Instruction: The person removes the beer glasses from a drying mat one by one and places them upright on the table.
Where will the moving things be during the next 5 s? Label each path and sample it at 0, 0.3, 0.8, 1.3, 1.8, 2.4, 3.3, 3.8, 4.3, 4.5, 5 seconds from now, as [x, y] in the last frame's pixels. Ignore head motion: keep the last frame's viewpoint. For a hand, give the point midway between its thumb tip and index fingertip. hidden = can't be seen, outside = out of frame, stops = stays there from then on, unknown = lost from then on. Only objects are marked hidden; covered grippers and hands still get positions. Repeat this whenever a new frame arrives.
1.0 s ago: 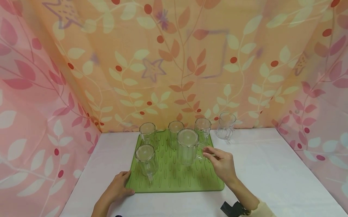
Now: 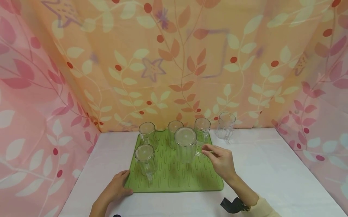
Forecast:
clear glass beer mug: [186, 145] [186, 143] [185, 141] [184, 142] [182, 143] [182, 144] [177, 151] [176, 154] stops
left hand: [129, 183] [129, 183] [128, 184] [126, 166] [129, 151] [144, 143] [168, 142] [172, 147] [174, 151] stops
right hand: [202, 150] [203, 150] [202, 149] [201, 151] [200, 152] [199, 154] [194, 159] [193, 162] [193, 165] [192, 166] [190, 170]

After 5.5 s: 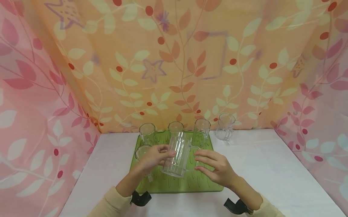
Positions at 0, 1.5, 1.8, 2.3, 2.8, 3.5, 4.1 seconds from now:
clear glass beer mug: [177, 155] [178, 158] [178, 159] [178, 160] [179, 160] [180, 161] [181, 162]
left hand: [174, 151] [173, 158] [173, 160] [174, 162] [173, 163] stops
right hand: [194, 166] [199, 152] [199, 154] [197, 156] [198, 157] stops

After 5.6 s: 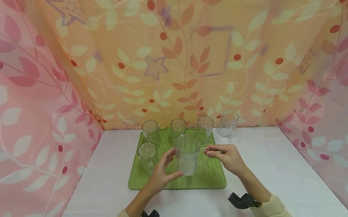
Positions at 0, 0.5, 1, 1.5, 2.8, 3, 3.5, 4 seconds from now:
clear glass beer mug: [188, 155] [196, 141] [206, 129] [220, 117] [245, 107] [247, 106] [255, 107] [258, 108]
left hand: [178, 161] [175, 159] [155, 151] [137, 150] [136, 170] [136, 172] [136, 176] [135, 178]
right hand: [206, 152] [215, 141] [226, 133] [237, 122] [262, 111] [264, 111] [269, 112] [272, 114]

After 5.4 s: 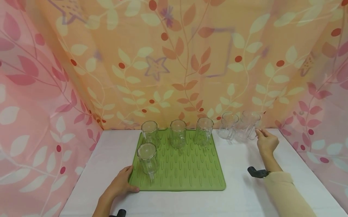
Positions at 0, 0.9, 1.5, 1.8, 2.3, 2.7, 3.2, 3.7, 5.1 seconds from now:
right hand: [259, 129] [255, 132] [255, 132] [257, 134] [243, 140] [228, 145] [205, 146] [179, 154] [148, 176]

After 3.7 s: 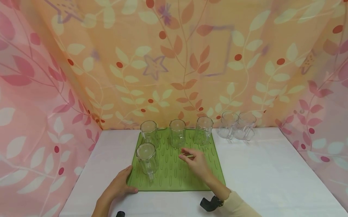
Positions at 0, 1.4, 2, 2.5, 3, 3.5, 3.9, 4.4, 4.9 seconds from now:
clear glass beer mug: [147, 159] [147, 159] [147, 159] [148, 159] [151, 159] [154, 159] [156, 159] [157, 158] [165, 156]
right hand: [178, 154] [147, 177] [146, 177] [148, 177] [157, 172] [165, 165] [166, 164] [169, 163] [178, 160]

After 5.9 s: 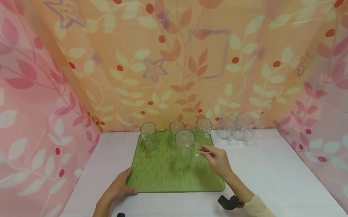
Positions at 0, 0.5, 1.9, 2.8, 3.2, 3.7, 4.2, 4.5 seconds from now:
clear glass beer mug: [185, 148] [189, 147] [192, 143] [194, 140] [193, 139] [192, 139] [190, 139] [188, 142]
right hand: [199, 152] [205, 152] [209, 150] [210, 147] [210, 146] [209, 147] [206, 148] [203, 149]

